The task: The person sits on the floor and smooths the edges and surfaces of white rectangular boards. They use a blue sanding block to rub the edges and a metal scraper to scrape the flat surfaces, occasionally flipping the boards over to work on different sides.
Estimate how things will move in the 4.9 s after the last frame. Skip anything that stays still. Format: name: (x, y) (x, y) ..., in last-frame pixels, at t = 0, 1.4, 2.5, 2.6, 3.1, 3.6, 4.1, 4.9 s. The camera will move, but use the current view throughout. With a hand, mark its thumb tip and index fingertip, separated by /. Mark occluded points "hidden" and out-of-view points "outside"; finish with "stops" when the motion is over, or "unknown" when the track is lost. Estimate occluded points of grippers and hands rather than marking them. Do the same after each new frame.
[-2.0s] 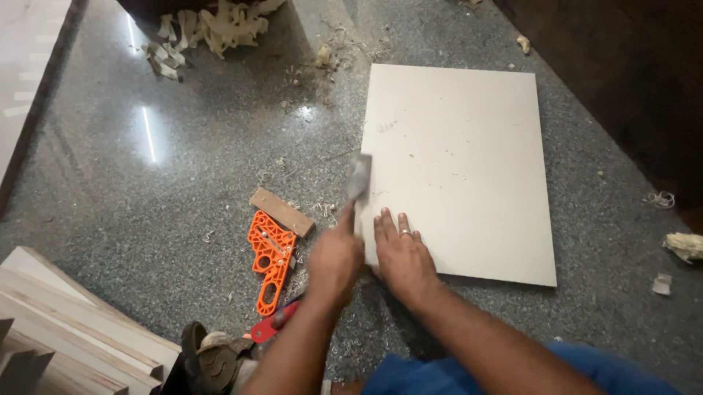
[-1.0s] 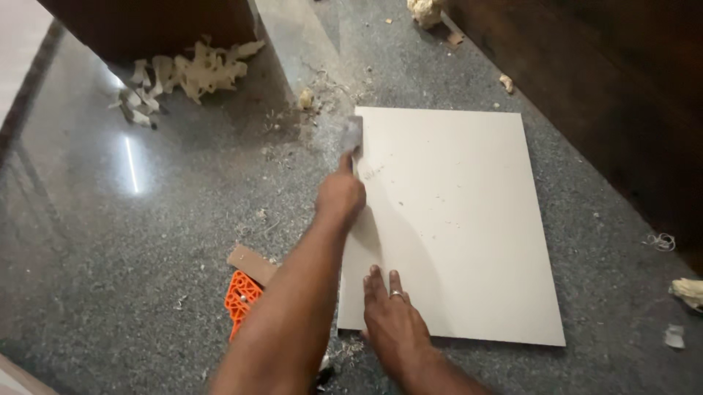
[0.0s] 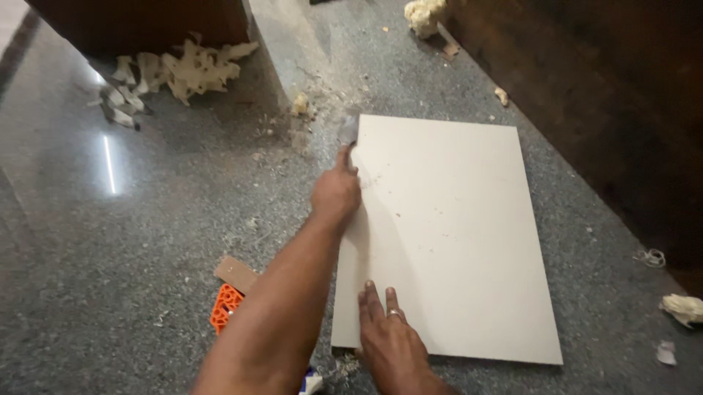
metal scraper with blue handle: (347, 146) (266, 310) hidden hidden hidden hidden hidden hidden
long file with brown wooden handle: hidden hidden (327, 241) (328, 241) (334, 243) (334, 249) (335, 251) (245, 276)
left hand: (354, 170)/(343, 143) (255, 351)/(237, 347) (334, 210)/(306, 194) (338, 210)/(310, 193) (346, 221)/(315, 197) (346, 226)/(317, 202) (346, 229)/(317, 204) (267, 251)/(257, 247)
right hand: (361, 356)/(363, 291) (358, 356)/(360, 301) (335, 311)/(338, 265) (331, 320)/(334, 271) (338, 335)/(338, 288) (352, 375)/(338, 287) (352, 354)/(341, 292) (344, 394)/(324, 338)

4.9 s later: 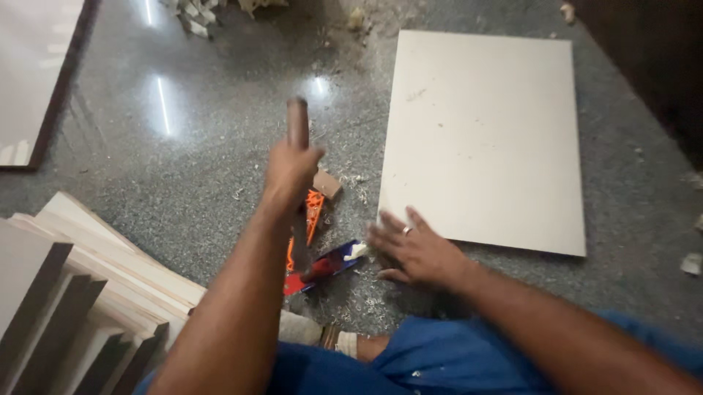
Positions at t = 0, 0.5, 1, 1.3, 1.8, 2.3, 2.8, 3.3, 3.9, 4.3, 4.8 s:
white rectangular board: (483, 137) (483, 137) (465, 137) (426, 116) (523, 23) outside (534, 135) (488, 168) (498, 145) stops
metal scraper with blue handle: hidden hidden hidden hidden hidden hidden hidden hidden (342, 177) (361, 253) (371, 268)
long file with brown wooden handle: (299, 176) (373, 259) (348, 224) (310, 187) (603, 184) (346, 183) (269, 189) (235, 238) hidden hidden hidden
left hand: (318, 154)/(308, 153) (387, 235)/(365, 222) (370, 220)/(357, 215) (344, 196)/(311, 158) (659, 219)/(607, 150) (400, 186)/(367, 151) (284, 175)/(287, 161) (280, 242)/(258, 215) (350, 239)/(350, 209) (352, 299)/(353, 284) (372, 325)/(361, 276)
right hand: (379, 275)/(364, 232) (521, 197)/(563, 192) (537, 182)/(587, 200) (495, 178)/(501, 189) (541, 215)/(555, 215) outside outside (439, 44)/(456, 26) (395, 266)/(414, 187) (420, 241)/(424, 164) (390, 224)/(423, 163)

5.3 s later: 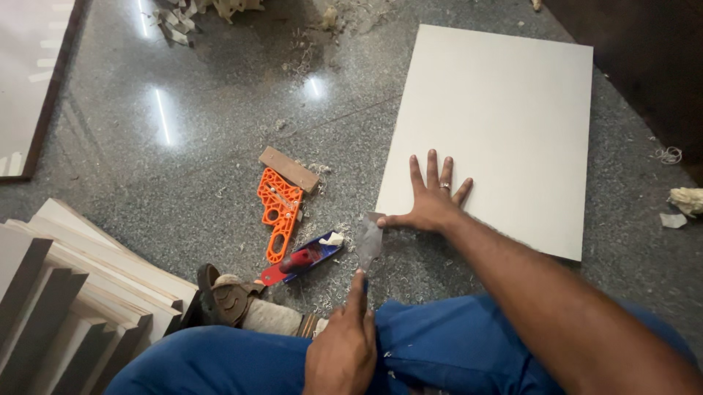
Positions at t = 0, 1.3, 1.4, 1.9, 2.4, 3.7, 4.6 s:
metal scraper with blue handle: (365, 261) (368, 215) (371, 209) (379, 178) (392, 127) (392, 96) (398, 82)
left hand: (370, 314)/(354, 269) (373, 259)/(360, 223) (376, 252)/(362, 218) (386, 215)/(372, 183) (397, 158)/(384, 130) (394, 119)/(387, 99) (400, 104)/(393, 85)
right hand: (382, 228)/(416, 157) (398, 234)/(403, 167) (397, 234)/(404, 169) (401, 234)/(404, 168) (407, 226)/(405, 168) (399, 211)/(419, 145) (398, 213)/(419, 148)

